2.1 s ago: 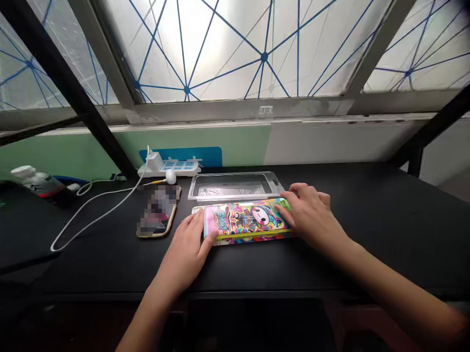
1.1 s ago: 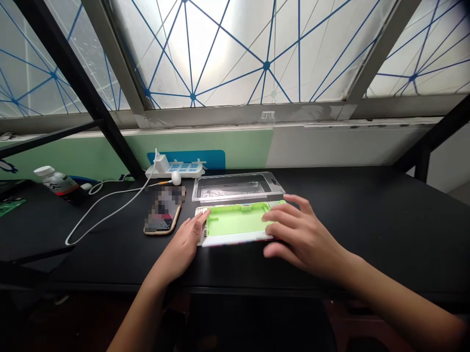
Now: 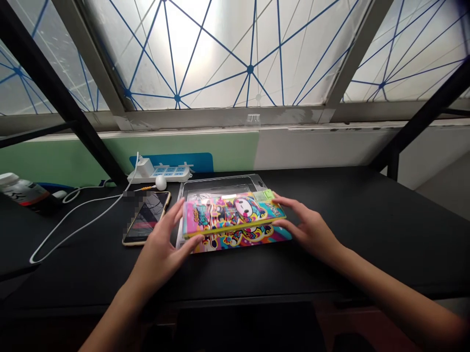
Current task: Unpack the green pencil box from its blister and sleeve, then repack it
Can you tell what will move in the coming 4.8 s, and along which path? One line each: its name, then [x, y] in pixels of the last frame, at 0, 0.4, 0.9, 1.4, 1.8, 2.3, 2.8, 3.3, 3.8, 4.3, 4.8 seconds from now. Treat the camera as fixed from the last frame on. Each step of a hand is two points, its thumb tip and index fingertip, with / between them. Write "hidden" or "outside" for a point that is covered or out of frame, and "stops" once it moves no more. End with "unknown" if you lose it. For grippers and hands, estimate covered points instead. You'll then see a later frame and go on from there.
green cartoon pencil box: [233, 214] [223, 182] [225, 190] [226, 190] [221, 188] [220, 191] [221, 205] [222, 205] [223, 206] [223, 206] [228, 209]
clear plastic blister tray: [222, 186] [222, 186] [222, 186] [228, 189] [224, 187] [223, 189] [224, 203] [227, 203] [228, 204] [228, 203] [233, 202]
printed cardboard sleeve card: [236, 242] [236, 242] [236, 242] [231, 226] [238, 230] [238, 253] [290, 206] [303, 204] [308, 200] [307, 200] [288, 211]
left hand: [200, 232]/[183, 197] [204, 192]/[191, 168] [204, 200]/[196, 187] [225, 198]/[218, 182] [219, 197]/[212, 183] [215, 192]/[212, 186] [220, 205]/[214, 199] [220, 206]/[220, 194] [221, 206]/[222, 195] [221, 206]/[222, 194] [230, 197]/[230, 185]
right hand: [275, 218]/[272, 200] [252, 185]/[252, 176] [253, 193]/[250, 192] [231, 242]/[225, 216] [236, 221]/[241, 213] [239, 218]/[249, 215] [275, 189]/[284, 196] [270, 193]/[280, 197] [274, 189]/[283, 190] [272, 189]/[282, 190] [256, 195]/[266, 199]

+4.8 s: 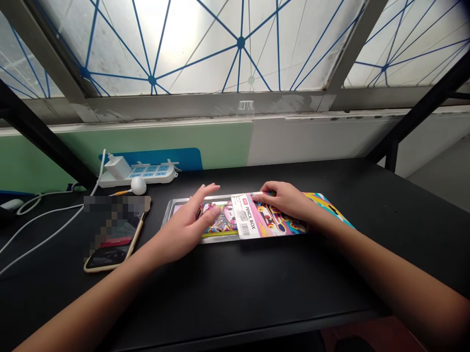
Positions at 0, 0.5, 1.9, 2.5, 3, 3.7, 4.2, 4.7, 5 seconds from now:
green cartoon pencil box: [217, 219] [225, 219] [228, 201] [228, 208] [230, 205] [230, 219] [217, 214] [205, 209] [206, 210]
clear plastic blister tray: [220, 221] [225, 222] [228, 203] [230, 207] [232, 206] [230, 220] [217, 216] [206, 212] [206, 212]
printed cardboard sleeve card: [288, 215] [287, 212] [228, 212] [233, 229] [232, 207] [231, 204] [241, 206] [267, 204] [269, 203]
left hand: [219, 206]/[219, 188] [185, 186]/[196, 181] [206, 206]/[200, 215] [218, 227]/[213, 197] [209, 220]/[219, 192] [216, 217]/[215, 210] [218, 217]/[212, 189] [216, 216]/[209, 195] [216, 215]/[209, 195]
right hand: [251, 197]/[261, 200] [263, 206]/[261, 190] [251, 208]/[254, 212] [257, 228]/[229, 214] [247, 213]/[246, 186] [248, 218]/[244, 209] [237, 247]/[220, 209] [264, 215]/[260, 206] [240, 241]/[227, 204]

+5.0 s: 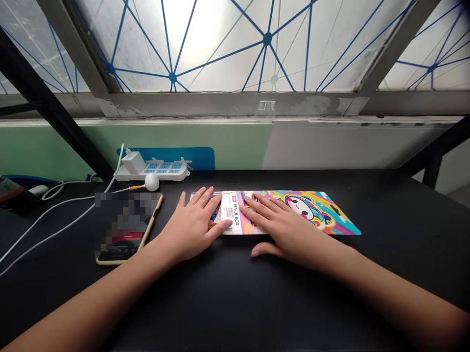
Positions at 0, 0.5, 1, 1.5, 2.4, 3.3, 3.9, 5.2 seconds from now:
green cartoon pencil box: [218, 213] [236, 209] [232, 206] [227, 203] [232, 201] [231, 200] [233, 206] [244, 256]
clear plastic blister tray: [218, 215] [236, 210] [232, 206] [232, 203] [237, 202] [235, 204] [228, 198] [228, 198]
printed cardboard sleeve card: [286, 212] [308, 205] [301, 204] [357, 203] [246, 256] [240, 281] stops
left hand: [229, 220]/[222, 197] [225, 216]/[218, 194] [230, 227]/[224, 197] [211, 207]/[218, 196] [219, 210]/[223, 195] [221, 210]/[223, 194] [201, 219]/[207, 196] [201, 284]/[178, 223]
right hand: [253, 250]/[241, 209] [267, 243]/[261, 196] [268, 216]/[250, 199] [334, 204]/[299, 187] [212, 255]/[211, 260] [248, 205]/[250, 190] [271, 214]/[260, 197] [285, 205]/[280, 211]

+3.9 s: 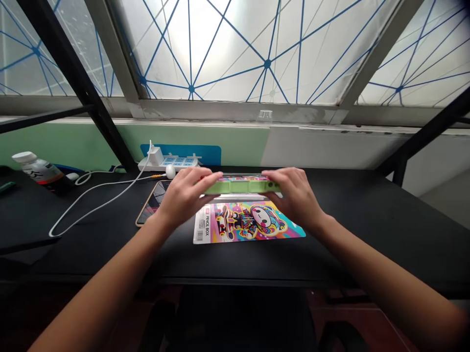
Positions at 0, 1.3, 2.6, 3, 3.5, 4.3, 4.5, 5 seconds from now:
green cartoon pencil box: [239, 185] [245, 221] [240, 218] [233, 218] [234, 219] [243, 218] [241, 217] [241, 208]
left hand: [217, 192]/[221, 177] [214, 240]/[199, 198] [213, 229]/[198, 200] [210, 231]/[197, 196] [198, 220]/[208, 208] [187, 227]/[197, 203] [188, 229]/[194, 202] [212, 225]/[203, 191]
right hand: [265, 191]/[258, 179] [275, 187]/[273, 193] [269, 210]/[263, 203] [238, 203]/[236, 207] [247, 204]/[241, 206] [288, 224]/[281, 205] [287, 223]/[280, 207] [282, 220]/[280, 200]

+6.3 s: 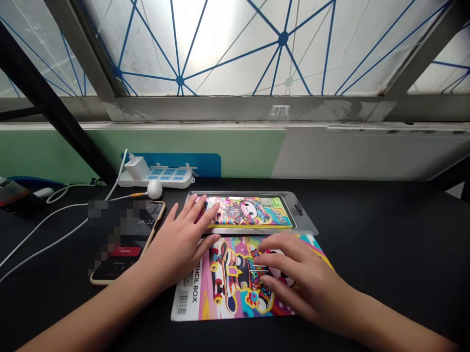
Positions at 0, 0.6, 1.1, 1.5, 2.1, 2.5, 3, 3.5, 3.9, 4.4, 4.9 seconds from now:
green cartoon pencil box: [244, 212] [230, 206] [226, 216] [226, 234] [230, 235] [230, 236] [241, 250] [247, 255] [194, 248] [212, 240] [231, 232]
clear plastic blister tray: [250, 213] [235, 208] [231, 217] [230, 237] [236, 238] [236, 238] [242, 253] [247, 259] [190, 251] [211, 241] [231, 232]
printed cardboard sleeve card: [251, 277] [257, 271] [276, 290] [328, 243] [360, 247] [360, 242] [330, 260] [346, 261] [279, 248] [269, 251] [265, 251]
left hand: [216, 234]/[219, 206] [214, 225]/[208, 211] [218, 224]/[218, 218] [217, 236]/[215, 236] [217, 241]/[220, 229] [216, 242]/[220, 230] [231, 251]/[235, 240] [186, 198]/[204, 199] [170, 195]/[198, 196] [198, 225]/[195, 197] [199, 213]/[197, 199]
right hand: [267, 276]/[255, 264] [256, 252]/[264, 240] [272, 242]/[289, 246] [309, 211]/[321, 224] [306, 218]/[311, 224] [310, 214]/[316, 218] [282, 221]/[289, 230] [309, 245]/[296, 217] [234, 240]/[239, 214] [263, 234]/[264, 219] [285, 229]/[288, 231]

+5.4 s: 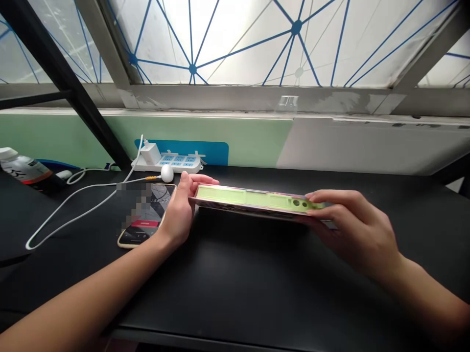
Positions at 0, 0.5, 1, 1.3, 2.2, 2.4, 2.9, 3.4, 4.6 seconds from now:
green cartoon pencil box: [257, 200] [252, 212] [255, 211] [256, 212] [256, 209] [257, 209] hidden hidden [218, 203]
clear plastic blister tray: [257, 201] [254, 212] [257, 212] [259, 212] [258, 209] [259, 209] hidden hidden [218, 205]
printed cardboard sleeve card: [257, 212] [256, 234] [257, 233] [259, 213] [259, 198] [259, 198] [254, 205] [253, 206] [280, 204]
left hand: [189, 172]/[213, 182] [229, 208]/[229, 194] [232, 224]/[235, 195] [232, 227]/[239, 192] [222, 205]/[235, 192] [224, 207]/[233, 187] [227, 212]/[228, 209] [225, 209]/[225, 219] [231, 223]/[224, 191]
right hand: [303, 216]/[307, 218] [288, 232]/[271, 211] [285, 223]/[283, 190] [289, 214]/[290, 185] [289, 216]/[293, 186] [291, 217]/[297, 181] [285, 224]/[275, 215] [279, 228]/[269, 214] [299, 231]/[282, 204]

